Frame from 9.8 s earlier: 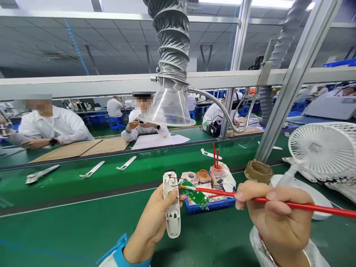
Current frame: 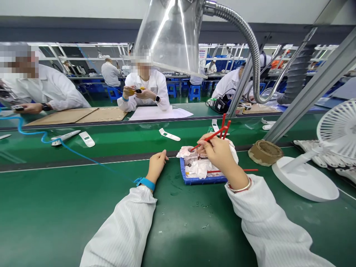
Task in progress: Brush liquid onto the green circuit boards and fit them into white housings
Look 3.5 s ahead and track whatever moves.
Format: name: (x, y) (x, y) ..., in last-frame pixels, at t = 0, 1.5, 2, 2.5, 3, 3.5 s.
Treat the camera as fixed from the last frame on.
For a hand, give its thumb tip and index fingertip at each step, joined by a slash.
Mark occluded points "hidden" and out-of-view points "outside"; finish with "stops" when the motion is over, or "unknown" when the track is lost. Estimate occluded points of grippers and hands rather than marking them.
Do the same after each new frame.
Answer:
red-handled brush: (208, 139) hidden hidden (237, 144) (206, 162) (207, 170)
white housing with wired green circuit board: hidden (200, 132) (176, 133) (137, 153) (141, 186) (142, 187)
left hand: (166, 149)/(167, 159) (199, 131)/(198, 132) (177, 127)/(176, 128) (144, 145)/(142, 141) (152, 173)/(156, 168) (152, 173)/(156, 170)

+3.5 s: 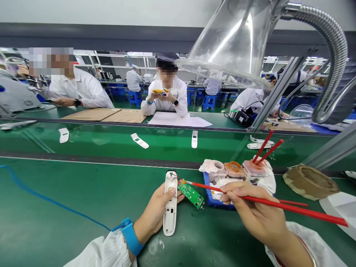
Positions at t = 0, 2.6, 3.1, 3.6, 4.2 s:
red-handled brush: (261, 201) hidden hidden outside outside
white housing with wired green circuit board: (170, 203) (201, 135) stops
white housing with wired green circuit board: (259, 146) (259, 146) (251, 126) (252, 120) (210, 182)
left hand: (178, 187)/(180, 183) (218, 140)/(216, 136) (224, 143)/(222, 142) (200, 139)/(200, 138) (193, 162)/(193, 164)

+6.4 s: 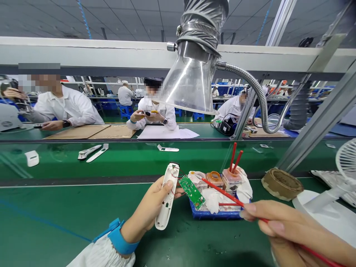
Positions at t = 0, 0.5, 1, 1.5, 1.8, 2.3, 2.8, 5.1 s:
red-handled brush: (261, 218) (225, 172) (223, 165) (242, 182) (251, 194) (246, 186) (271, 190) (288, 179)
white housing with wired green circuit board: (167, 197) (161, 191) (163, 192) (162, 191) (161, 191) (163, 192) (163, 192) (154, 180)
left hand: (174, 178)/(177, 180) (168, 172)/(172, 176) (171, 175)/(174, 176) (168, 173)/(173, 176) (168, 173)/(172, 175) (169, 175)/(173, 177) (171, 175)/(174, 176) (156, 169)/(159, 170)
right hand: (270, 233)/(264, 226) (216, 173)/(215, 176) (215, 167)/(214, 168) (225, 180)/(222, 177) (233, 191)/(224, 192) (232, 186)/(226, 187) (239, 186)/(241, 183) (270, 175)/(282, 175)

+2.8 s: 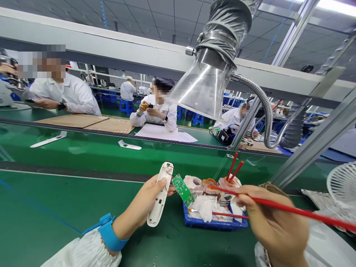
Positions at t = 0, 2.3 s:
red-handled brush: (273, 204) (288, 195)
white housing with wired green circuit board: (160, 194) (148, 181)
left hand: (170, 177)/(172, 178) (152, 170)/(155, 171)
right hand: (240, 197)/(243, 193) (271, 189)/(282, 191)

